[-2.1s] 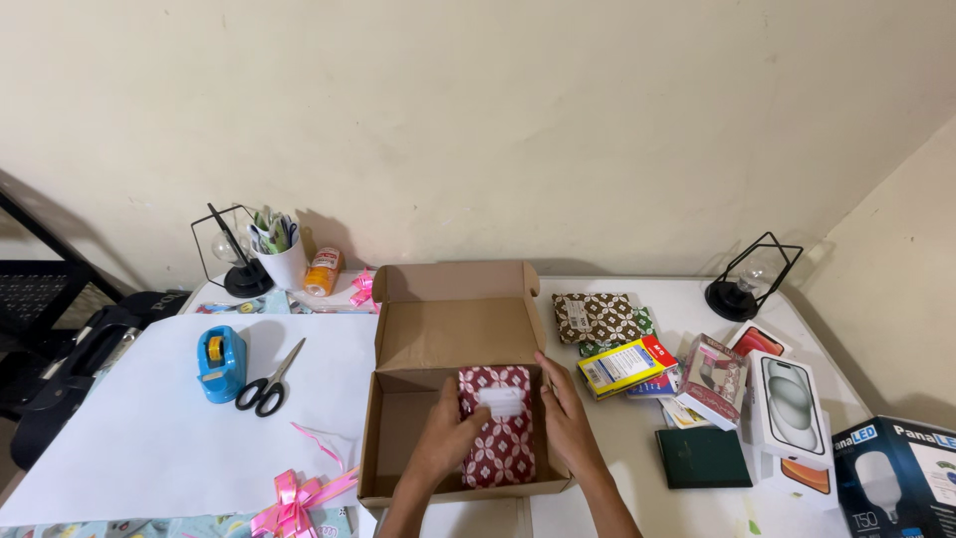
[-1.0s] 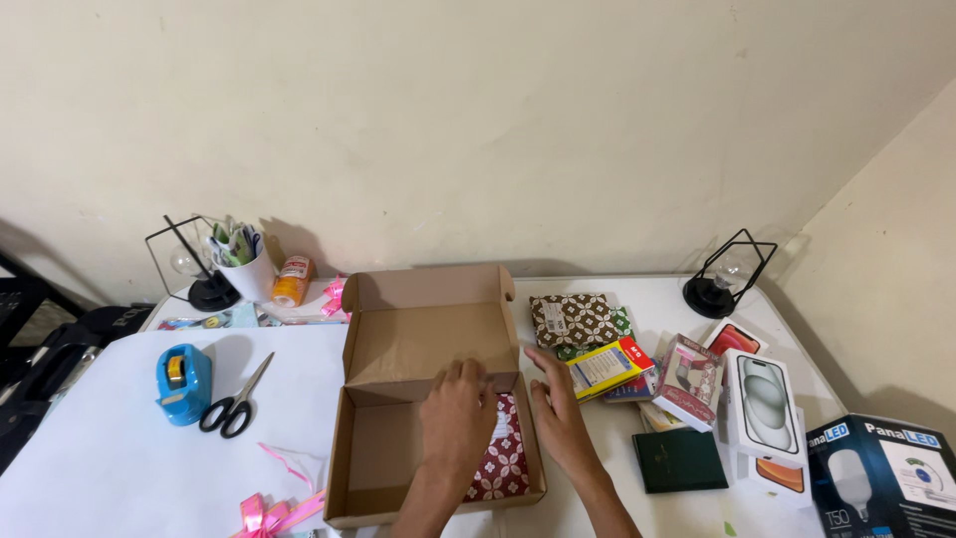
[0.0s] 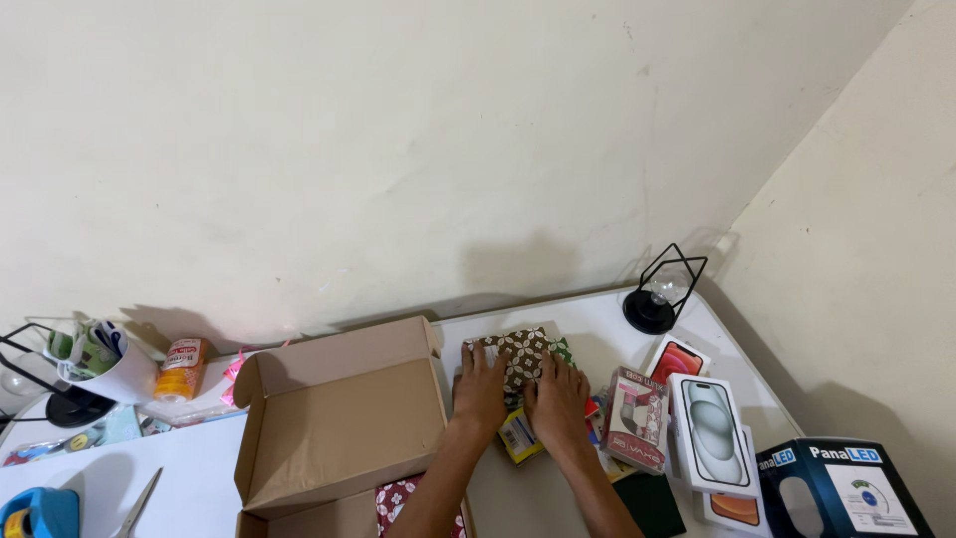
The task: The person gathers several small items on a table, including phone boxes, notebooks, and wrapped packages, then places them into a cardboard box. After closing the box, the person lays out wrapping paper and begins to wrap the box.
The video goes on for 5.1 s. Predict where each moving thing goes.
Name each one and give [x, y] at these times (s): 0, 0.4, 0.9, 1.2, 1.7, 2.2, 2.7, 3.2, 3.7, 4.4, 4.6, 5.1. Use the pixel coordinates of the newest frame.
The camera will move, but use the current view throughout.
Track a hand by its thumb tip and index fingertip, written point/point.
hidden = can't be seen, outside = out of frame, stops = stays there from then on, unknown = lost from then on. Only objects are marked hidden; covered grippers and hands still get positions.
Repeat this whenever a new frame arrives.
brown floral-patterned notebook: [511, 357] [513, 356] [518, 352] [448, 414] [409, 508] [422, 523] [423, 526] stops
green floral-patterned notebook: [553, 354] [553, 354] [553, 354] [553, 354] [553, 354] [553, 354] [553, 354] [553, 354] [553, 354] [527, 360] [527, 361] [533, 353]
left hand: [499, 401]/[504, 349] [498, 403]/[502, 375] [496, 388]/[487, 382] [426, 422]/[426, 406] [380, 511]/[366, 474] [400, 536]/[379, 505] outside/[383, 523] [398, 523]/[359, 500] [496, 401]/[492, 381] [519, 382]/[486, 362] [508, 382]/[471, 357] [521, 377]/[511, 350]
right hand: [531, 382]/[549, 350] [547, 354]/[556, 328] [537, 379]/[554, 334] [487, 431]/[493, 384] [455, 481]/[443, 443] [452, 477]/[442, 444] [451, 478]/[441, 443] [452, 475]/[447, 437] [526, 394]/[528, 359] [548, 368]/[575, 349] [550, 365]/[571, 353] [546, 344]/[544, 339]

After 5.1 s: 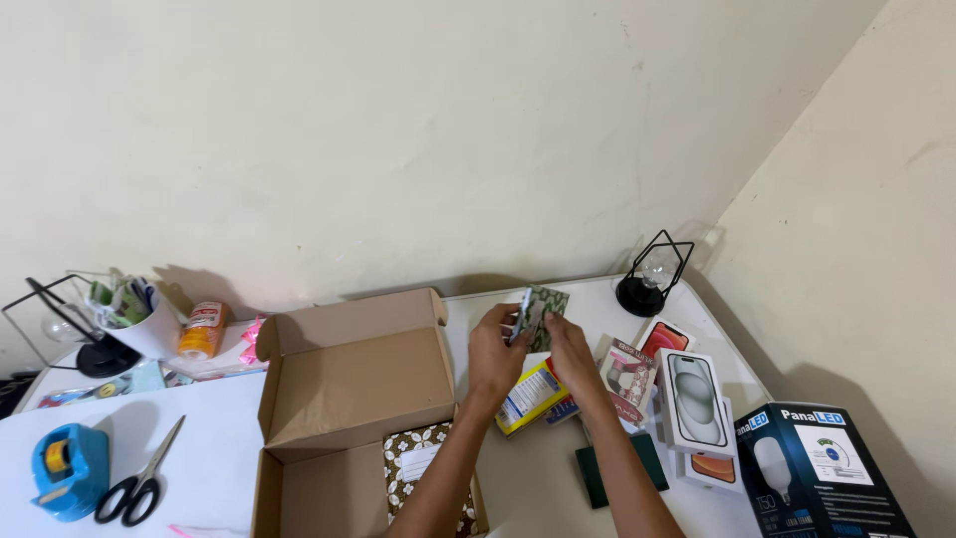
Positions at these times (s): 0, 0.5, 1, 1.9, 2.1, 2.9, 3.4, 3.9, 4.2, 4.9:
green floral-patterned notebook: [538, 318] [509, 354] [451, 415] [430, 465] [429, 470] stops
yellow M&G pen box: [535, 393] [535, 393] [535, 393] [535, 393] [535, 393] [535, 393] [539, 384] [552, 375] [545, 358] [421, 397]
left hand: [527, 335]/[518, 312] [479, 418]/[511, 389] [425, 464]/[417, 383] [417, 454]/[385, 428] [420, 460]/[383, 436] [419, 450]/[378, 420] [513, 402]/[517, 375] [538, 414]/[532, 362] [552, 393]/[527, 349] [400, 405]/[403, 374]
right hand: [549, 310]/[547, 311] [532, 341]/[522, 323] [477, 402]/[475, 370] [450, 442]/[466, 387] [447, 445]/[464, 387] [455, 433]/[471, 386] [546, 415]/[552, 381] [562, 412]/[567, 382] [561, 391]/[556, 367] [438, 414]/[465, 351]

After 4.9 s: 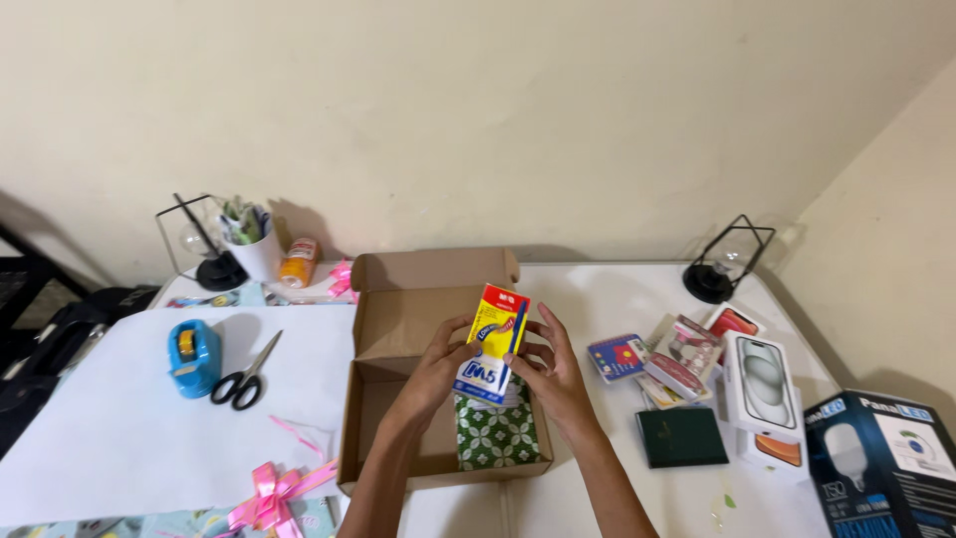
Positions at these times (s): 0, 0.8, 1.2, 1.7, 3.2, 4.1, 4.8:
yellow M&G pen box: [491, 344] [420, 389] [418, 415] [414, 418] [435, 419] [421, 427] [421, 427]
left hand: [473, 347]/[475, 322] [400, 352]/[393, 330] [404, 379]/[395, 361] [405, 386]/[385, 374] [446, 386]/[412, 361] [625, 381]/[631, 340] [626, 355]/[596, 329]
right hand: [508, 359]/[535, 306] [444, 410]/[449, 371] [439, 419]/[438, 383] [436, 423]/[434, 393] [462, 401]/[460, 359] [647, 389]/[646, 347] [615, 370]/[616, 340]

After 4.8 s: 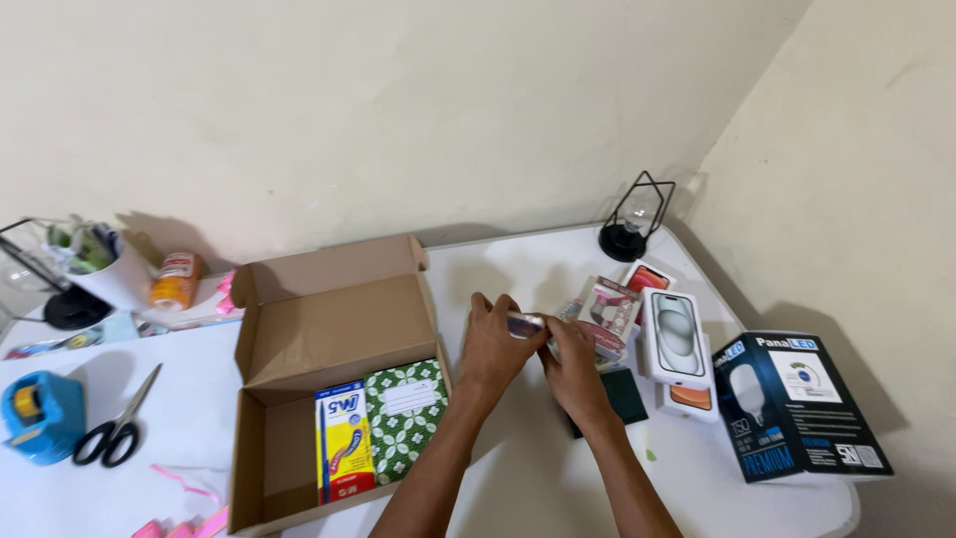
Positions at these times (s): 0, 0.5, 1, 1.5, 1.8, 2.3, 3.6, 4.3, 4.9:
purple spiral notebook with red flower: [526, 326] [384, 360] [270, 426] [270, 439] [276, 446] [273, 446] [260, 440] [265, 437] [273, 435]
left hand: [545, 333]/[514, 310] [374, 335]/[363, 312] [253, 397]/[240, 385] [254, 407]/[242, 399] [256, 417]/[247, 397] [256, 436]/[239, 402] [254, 412]/[236, 423] [257, 406]/[234, 406] [283, 402]/[270, 408]
right hand: [537, 349]/[536, 318] [401, 364]/[407, 314] [310, 417]/[300, 367] [307, 431]/[302, 371] [296, 469]/[289, 412] [300, 487]/[288, 400] [288, 496]/[297, 409] [340, 492]/[319, 403] [357, 463]/[351, 382]

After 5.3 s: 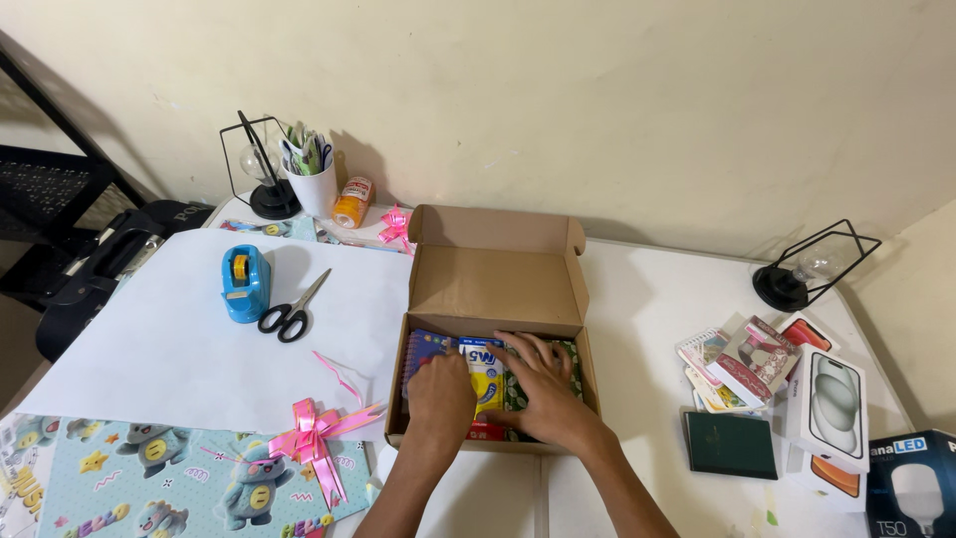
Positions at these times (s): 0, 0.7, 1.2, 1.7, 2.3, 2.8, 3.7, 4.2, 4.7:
pastel pink landscape spiral notebook: [702, 353] [702, 353] [702, 353] [701, 371] [700, 388] [694, 365] [453, 325] [420, 356] [422, 358]
sunflower spiral notebook: [714, 393] [714, 393] [714, 393] hidden hidden [696, 386] [505, 347] [498, 352] [490, 352]
pink clear-window product box: [753, 359] [753, 359] [753, 359] [753, 359] [758, 355] [728, 343] [679, 329] stops
left hand: [459, 380]/[456, 375] [425, 384]/[424, 367] [541, 359]/[551, 337] [693, 378]/[697, 351] [683, 373]/[669, 355] [677, 348]/[651, 344] [431, 326]/[417, 321] [401, 354]/[394, 346] [396, 360]/[396, 355]
right hand: [482, 424]/[489, 350] [476, 437]/[474, 364] [571, 360]/[571, 326] [718, 396]/[740, 360] [696, 404]/[770, 362] [699, 387]/[758, 369] [513, 362]/[535, 309] [508, 365]/[527, 315] [503, 365]/[521, 319]

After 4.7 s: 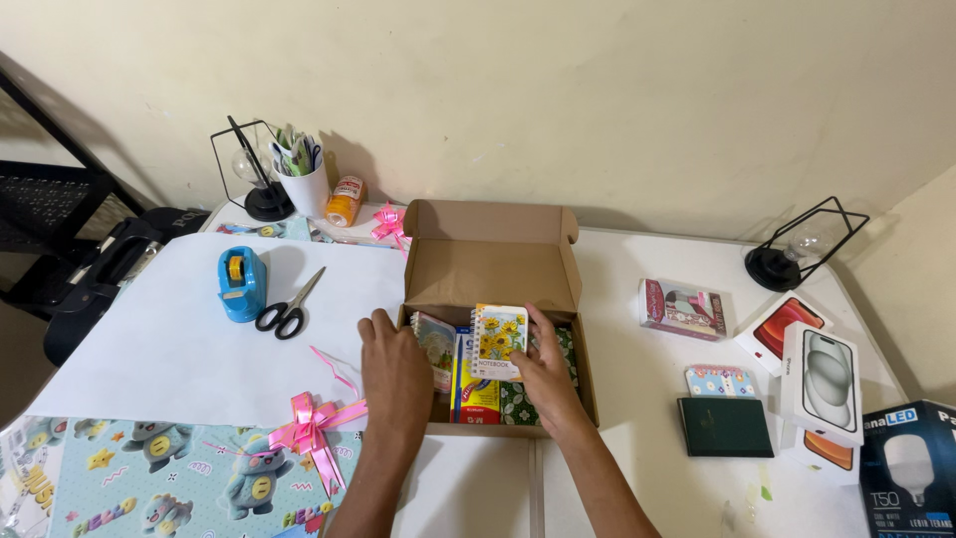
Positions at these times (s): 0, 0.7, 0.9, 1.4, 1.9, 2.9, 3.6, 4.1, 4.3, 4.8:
pastel pink landscape spiral notebook: [433, 350] [423, 381] [423, 381] hidden hidden hidden hidden hidden hidden hidden
sunflower spiral notebook: [499, 342] [443, 342] [437, 342] [434, 352] stops
light blue patterned spiral notebook: [721, 384] [721, 384] [721, 384] [721, 384] [721, 384] [721, 384] [708, 383] [722, 378] [728, 373] [659, 335]
left hand: [408, 353]/[408, 348] [428, 330]/[409, 300] [422, 333]/[413, 305] [421, 336]/[413, 312] [423, 337]/[419, 317] [578, 328]/[580, 321] [699, 391]/[693, 361] [712, 391]/[702, 363] [712, 364]/[718, 343] [645, 332]/[637, 308]
right hand: [512, 354]/[527, 309] [464, 357]/[469, 314] [466, 354]/[467, 311] [468, 378]/[469, 338] [462, 387]/[447, 356] [591, 353]/[594, 306] [708, 400]/[737, 376] [720, 394]/[752, 372] [732, 386]/[768, 360] [680, 338]/[686, 304]

